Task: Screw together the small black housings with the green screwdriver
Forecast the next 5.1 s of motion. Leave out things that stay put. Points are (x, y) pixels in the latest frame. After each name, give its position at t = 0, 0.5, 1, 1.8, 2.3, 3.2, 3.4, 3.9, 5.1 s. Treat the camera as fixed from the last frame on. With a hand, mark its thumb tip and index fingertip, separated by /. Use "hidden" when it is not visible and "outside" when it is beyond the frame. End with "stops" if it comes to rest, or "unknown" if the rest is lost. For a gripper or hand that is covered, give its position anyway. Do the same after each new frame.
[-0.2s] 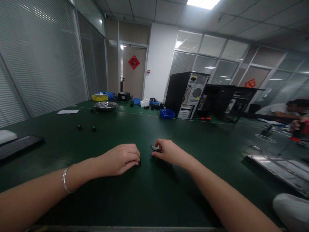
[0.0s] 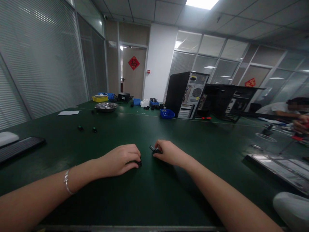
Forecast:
small black housing with green circuit board: (139, 162) (138, 156) (137, 154) (139, 154) (139, 152) (138, 151) (138, 152) stops
small green screwdriver: (155, 150) (155, 152) (153, 153) (150, 155) stops
left hand: (137, 164)/(141, 164) (137, 158)/(138, 155) (137, 156)/(138, 153) (141, 157)/(142, 155) (141, 155)/(141, 153) (141, 155)/(141, 152) (141, 156)/(141, 154) (141, 157)/(141, 155) (140, 156)/(139, 153)
right hand: (155, 153)/(154, 149) (154, 155)/(153, 150) (149, 157)/(148, 153) (148, 157)/(141, 155) (147, 155)/(138, 153) (147, 154)/(140, 151) (147, 155)/(139, 153) stops

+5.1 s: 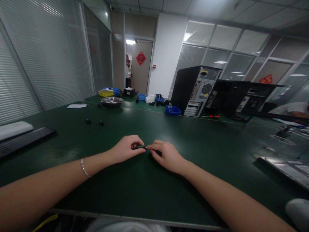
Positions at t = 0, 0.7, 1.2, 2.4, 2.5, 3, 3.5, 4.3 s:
left hand: (146, 151)/(144, 149) (136, 149)/(147, 150) (143, 154)/(146, 150) (145, 152)/(146, 150) (145, 152)/(146, 150) (145, 154)/(146, 149) (143, 154)/(146, 147) (135, 147)/(142, 152)
right hand: (152, 151)/(145, 150) (154, 149)/(149, 148) (153, 152)/(148, 153) (149, 153)/(148, 152) (149, 153)/(148, 151) (150, 152)/(146, 153) (152, 151)/(153, 148) (153, 150)/(148, 149)

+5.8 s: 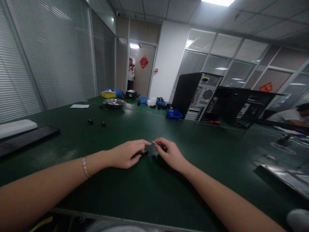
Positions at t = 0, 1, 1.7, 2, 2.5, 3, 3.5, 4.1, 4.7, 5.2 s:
small black housing with green circuit board: (144, 152) (143, 154) (144, 152) (145, 150) (143, 151) (142, 155) (144, 153) (146, 152) (147, 150) (132, 143)
small green screwdriver: (160, 146) (157, 157) (156, 155) (156, 153) (159, 151) (159, 150) (157, 155) (158, 153) stops
left hand: (140, 157)/(144, 158) (146, 159)/(148, 155) (147, 156)/(147, 153) (148, 153)/(148, 151) (148, 156)/(148, 149) (138, 155)/(150, 156) (143, 155)/(146, 154) (145, 153)/(146, 152) (146, 151)/(147, 150) (132, 145)/(134, 143)
right hand: (153, 148)/(152, 145) (152, 159)/(153, 159) (153, 155)/(148, 156) (153, 153)/(149, 155) (155, 151)/(150, 152) (156, 149)/(152, 150) (153, 158)/(153, 156) (154, 153)/(152, 155) (151, 154)/(152, 154) (156, 151)/(153, 154)

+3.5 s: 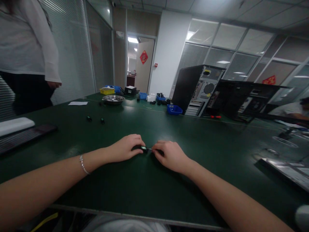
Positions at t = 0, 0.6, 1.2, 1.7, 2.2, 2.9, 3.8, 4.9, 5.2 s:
small black housing with green circuit board: (143, 149) (146, 148) (146, 146) (132, 139) (127, 135) (129, 135) (118, 126) (119, 128) (135, 146)
small green screwdriver: (157, 151) (158, 149) (158, 148) (159, 147) (158, 148) (157, 151) (155, 152) (160, 147) (161, 145)
left hand: (142, 152)/(146, 150) (145, 149)/(146, 148) (146, 147)/(147, 146) (132, 142)/(134, 139) (127, 139)/(129, 135) (127, 135)/(130, 135) (119, 128)/(118, 126) (120, 131)/(123, 129) (132, 143)/(141, 149)
right hand: (153, 153)/(153, 152) (154, 149)/(152, 151) (151, 149)/(152, 150) (156, 147)/(153, 149) (154, 150)/(153, 150) (152, 155)/(152, 153) (151, 157)/(150, 154) unknown

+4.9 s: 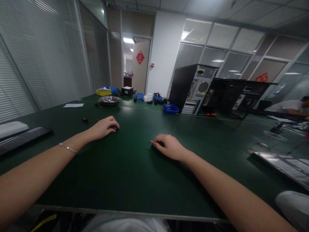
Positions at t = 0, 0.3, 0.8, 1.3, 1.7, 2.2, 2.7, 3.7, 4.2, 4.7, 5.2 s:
small black housing with green circuit board: (115, 129) (131, 145) (136, 151) (140, 150) (140, 151) (142, 150) (141, 147) (141, 145) (142, 143) (138, 146) (136, 147)
small green screwdriver: (156, 145) (157, 144) (154, 147) (153, 151) (152, 151) (152, 152) (151, 149) (151, 148) (153, 147) stops
left hand: (117, 131)/(119, 130) (128, 143)/(137, 148) (137, 156)/(139, 150) (140, 153)/(140, 151) (140, 153)/(140, 153) (141, 154)/(144, 150) (141, 149)/(143, 148) (142, 146)/(143, 146) (142, 145)/(143, 143) (142, 149)/(142, 142) (131, 144)/(143, 143)

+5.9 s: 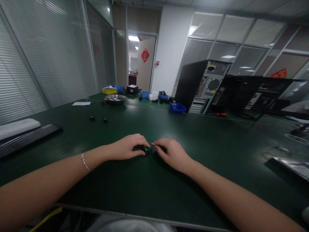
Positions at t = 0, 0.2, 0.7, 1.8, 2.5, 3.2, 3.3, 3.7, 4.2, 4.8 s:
small black housing with green circuit board: (146, 150) (145, 149) (145, 147) (149, 147) (123, 127) (111, 121) stops
left hand: (146, 155)/(151, 150) (146, 153)/(149, 150) (146, 151)/(150, 147) (149, 151)/(150, 148) (126, 130)/(127, 128) (113, 122)/(112, 117) (113, 121)/(112, 119) (113, 122)/(112, 120) (113, 122)/(113, 119) (114, 121)/(114, 118)

